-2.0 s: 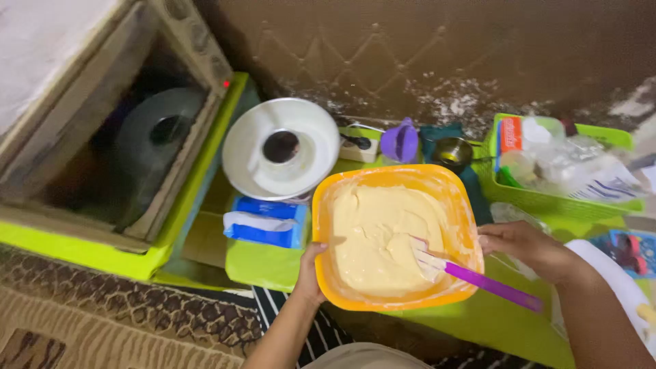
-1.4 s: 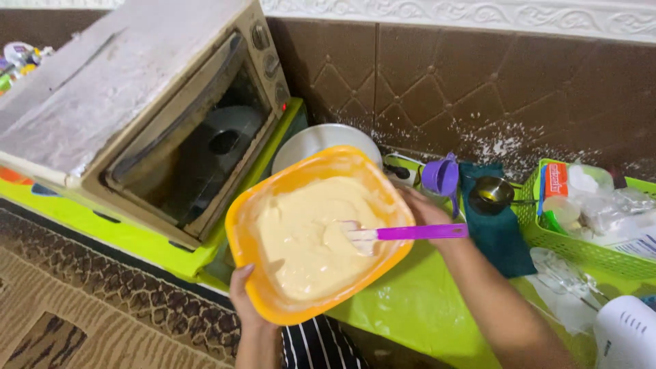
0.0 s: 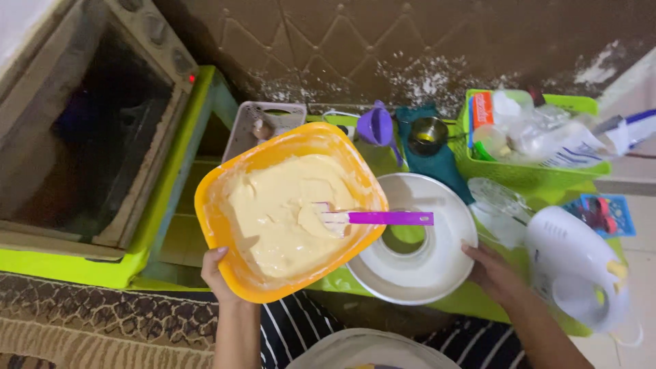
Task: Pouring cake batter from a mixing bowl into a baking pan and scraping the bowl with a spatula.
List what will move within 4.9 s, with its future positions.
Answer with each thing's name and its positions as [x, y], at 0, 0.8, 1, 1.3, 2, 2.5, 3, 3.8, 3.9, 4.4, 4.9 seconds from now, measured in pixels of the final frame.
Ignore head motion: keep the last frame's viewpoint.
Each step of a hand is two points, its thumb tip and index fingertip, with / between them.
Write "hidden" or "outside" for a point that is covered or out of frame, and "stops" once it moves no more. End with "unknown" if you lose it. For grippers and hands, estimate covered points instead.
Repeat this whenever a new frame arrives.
orange mixing bowl: [291, 212] [324, 211] [323, 204] [325, 190] [335, 168] [350, 159] [369, 153] [429, 158] [439, 163] [464, 196] [453, 217]
spatula with purple handle: [373, 218] [394, 237] [392, 227] [389, 193] [402, 175] [406, 170] [420, 167] [470, 176] [478, 180] [505, 204] [527, 206]
left hand: [222, 252]/[233, 228] [265, 238]/[270, 218] [269, 231]/[268, 210] [277, 214]/[265, 177] [291, 193]/[269, 148] [308, 184]/[282, 134] [328, 176]/[301, 123] [379, 187]/[363, 123] [386, 192]/[374, 128] [408, 234]/[404, 152] [400, 263]/[399, 172]
right hand: [468, 249]/[456, 241] [446, 251]/[433, 228] [416, 228]/[411, 213] [411, 204]/[410, 196] [433, 182]/[434, 180] [442, 179]/[441, 175] [455, 178]/[458, 173] [516, 202]/[519, 191] [527, 208]/[530, 196] [561, 238]/[568, 221] [603, 238]/[595, 230]

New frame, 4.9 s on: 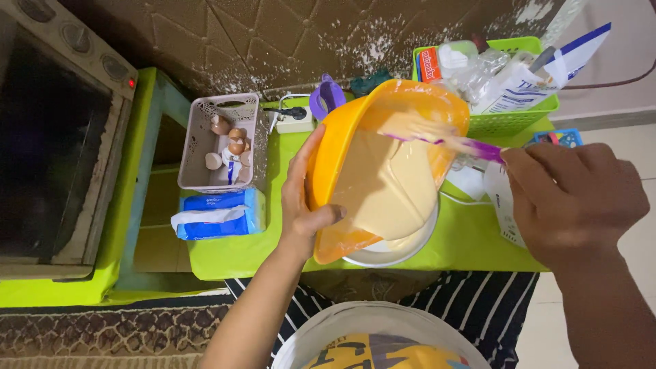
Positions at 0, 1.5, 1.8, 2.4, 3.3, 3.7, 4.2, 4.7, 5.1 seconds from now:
orange mixing bowl: [381, 166] [376, 168] [380, 156] [371, 162] [283, 182] [254, 158] [259, 136] [270, 134] [268, 129]
spatula with purple handle: [456, 145] [454, 150] [457, 132] [442, 143] [342, 150] [301, 130] [299, 122] [275, 123] [283, 102]
left hand: [338, 220]/[325, 132] [326, 225]/[324, 134] [329, 211]/[323, 121] [314, 223]/[314, 125] [234, 247]/[221, 154] [209, 229]/[181, 134] [223, 200]/[190, 112] [231, 195]/[204, 113] [237, 192]/[206, 109]
right hand: [526, 161]/[515, 154] [523, 167]/[512, 152] [533, 151]/[516, 136] [514, 156]/[499, 133] [389, 147]/[385, 145] [338, 118]/[345, 121] [320, 106]/[335, 109] [307, 114]/[309, 104] [325, 85]/[332, 88]

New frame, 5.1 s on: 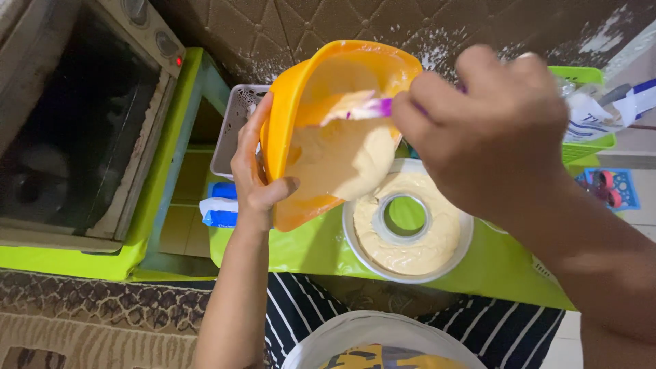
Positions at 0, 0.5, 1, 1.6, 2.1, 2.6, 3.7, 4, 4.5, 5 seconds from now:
orange mixing bowl: [334, 131] [340, 121] [353, 117] [386, 107] [393, 112] [383, 115] [367, 130] [365, 132] [366, 135] [372, 136]
spatula with purple handle: [367, 108] [388, 91] [412, 83] [472, 66] [489, 81] [465, 118] [383, 151] [400, 109] [395, 117] [448, 96]
left hand: [293, 190]/[274, 102] [305, 186]/[282, 93] [316, 184]/[294, 89] [346, 186]/[329, 80] [349, 177]/[329, 87] [342, 178]/[323, 91] [324, 190]/[312, 107] [329, 190]/[317, 108] [329, 190]/[314, 112] [330, 193]/[319, 114]
right hand: [415, 96]/[424, 101] [428, 77]/[443, 82] [459, 74]/[466, 77] [528, 74]/[542, 80] [549, 92]/[552, 97] [500, 141]/[510, 138] [410, 156]/[406, 150] [432, 119]/[424, 99] [428, 128]/[417, 105] [504, 115]/[493, 93]

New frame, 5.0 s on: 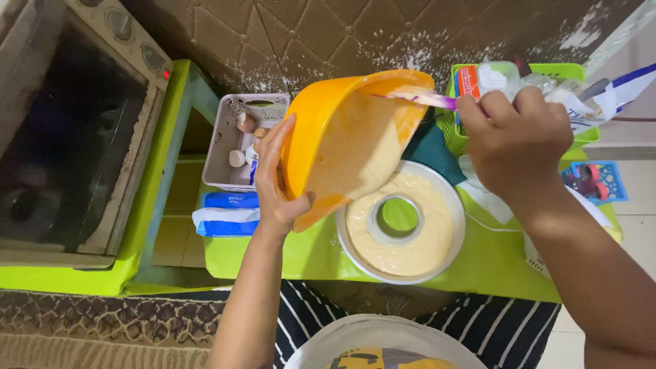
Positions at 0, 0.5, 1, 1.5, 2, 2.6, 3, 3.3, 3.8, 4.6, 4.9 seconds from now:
orange mixing bowl: [351, 141] [340, 145] [327, 169] [322, 179] [321, 177] [328, 158] [338, 145] [348, 133] [367, 127] [379, 122] [384, 126]
spatula with purple handle: [425, 98] [404, 147] [404, 163] [405, 163] [395, 193] [410, 155] [408, 161] [406, 178] [402, 179] [388, 195] [413, 184]
left hand: [313, 200]/[298, 123] [306, 203]/[281, 122] [297, 226]/[270, 151] [294, 239]/[270, 162] [293, 235]/[263, 158] [301, 218]/[270, 140] [304, 208]/[274, 132] [316, 200]/[287, 118] [340, 191]/[318, 113] [349, 183]/[324, 105] [353, 182]/[332, 106]
right hand: [481, 114]/[468, 93] [433, 165]/[433, 160] [428, 176]/[433, 173] [445, 180]/[440, 169] [425, 207]/[424, 201] [440, 171]/[439, 164] [439, 180]/[441, 175] [430, 198]/[432, 192] [432, 193]/[430, 187] [417, 224]/[408, 208] [450, 214]/[440, 202]

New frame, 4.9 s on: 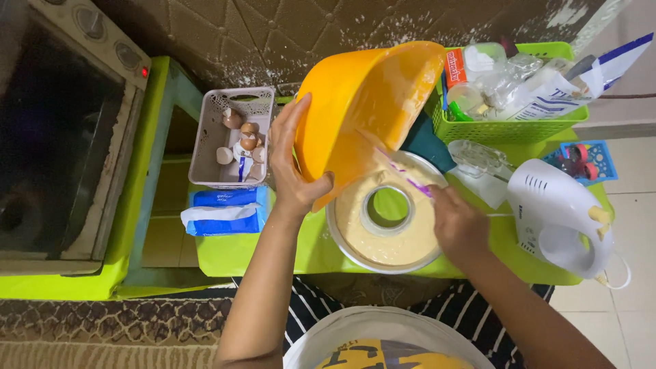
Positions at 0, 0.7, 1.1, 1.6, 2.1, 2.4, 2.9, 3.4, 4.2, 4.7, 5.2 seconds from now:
orange mixing bowl: [363, 115] [385, 112] [389, 113] [376, 118] [368, 125] [371, 130] [373, 131] [367, 129] stops
spatula with purple handle: [400, 172] [435, 148] [451, 134] [430, 149] [425, 118] [402, 126] [396, 118] [389, 124] [414, 101] [429, 128] [452, 99]
left hand: [335, 175]/[308, 98] [351, 178]/[336, 96] [353, 180]/[339, 100] [344, 177]/[326, 97] [335, 178]/[318, 103] [338, 182]/[327, 107] [332, 184]/[323, 111] [326, 182]/[315, 111] [326, 183]/[315, 113] [321, 181]/[307, 109] [322, 182]/[312, 113]
right hand: [438, 200]/[428, 188] [472, 176]/[471, 165] [488, 165]/[485, 148] [456, 173]/[458, 177] [456, 140]/[459, 130] [428, 118]/[442, 130] [439, 134]/[438, 127] [415, 137]/[422, 130] [460, 110]/[465, 117] [469, 141]/[477, 132] [491, 103]/[500, 107]

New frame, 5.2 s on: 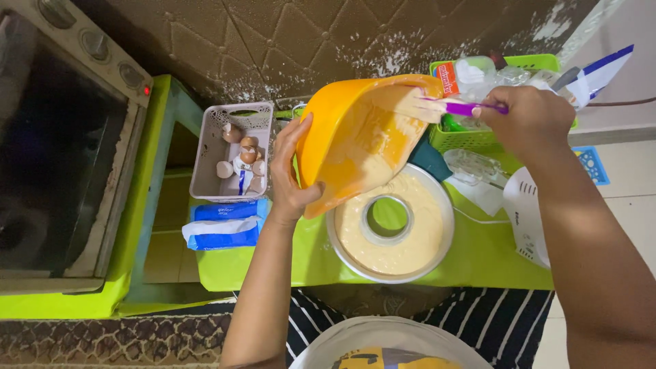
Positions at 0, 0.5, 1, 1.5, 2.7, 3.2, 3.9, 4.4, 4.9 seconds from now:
spatula with purple handle: [446, 108] [433, 91] [390, 98] [344, 165] [384, 132] [383, 108] [379, 107] [388, 110] [409, 104]
left hand: [322, 187]/[313, 121] [321, 186]/[310, 121] [321, 186]/[311, 123] [327, 186]/[310, 122] [317, 185]/[307, 119] [318, 184]/[317, 120] [312, 180]/[322, 133] [306, 165]/[315, 123] [303, 154]/[307, 123]
right hand: [483, 111]/[492, 114] [480, 87]/[487, 80] [419, 96]/[439, 101] [356, 169]/[362, 172] [414, 123]/[410, 125] [419, 96]/[400, 81] [399, 100]/[400, 95] [426, 114]/[425, 111] [438, 111]/[441, 118]

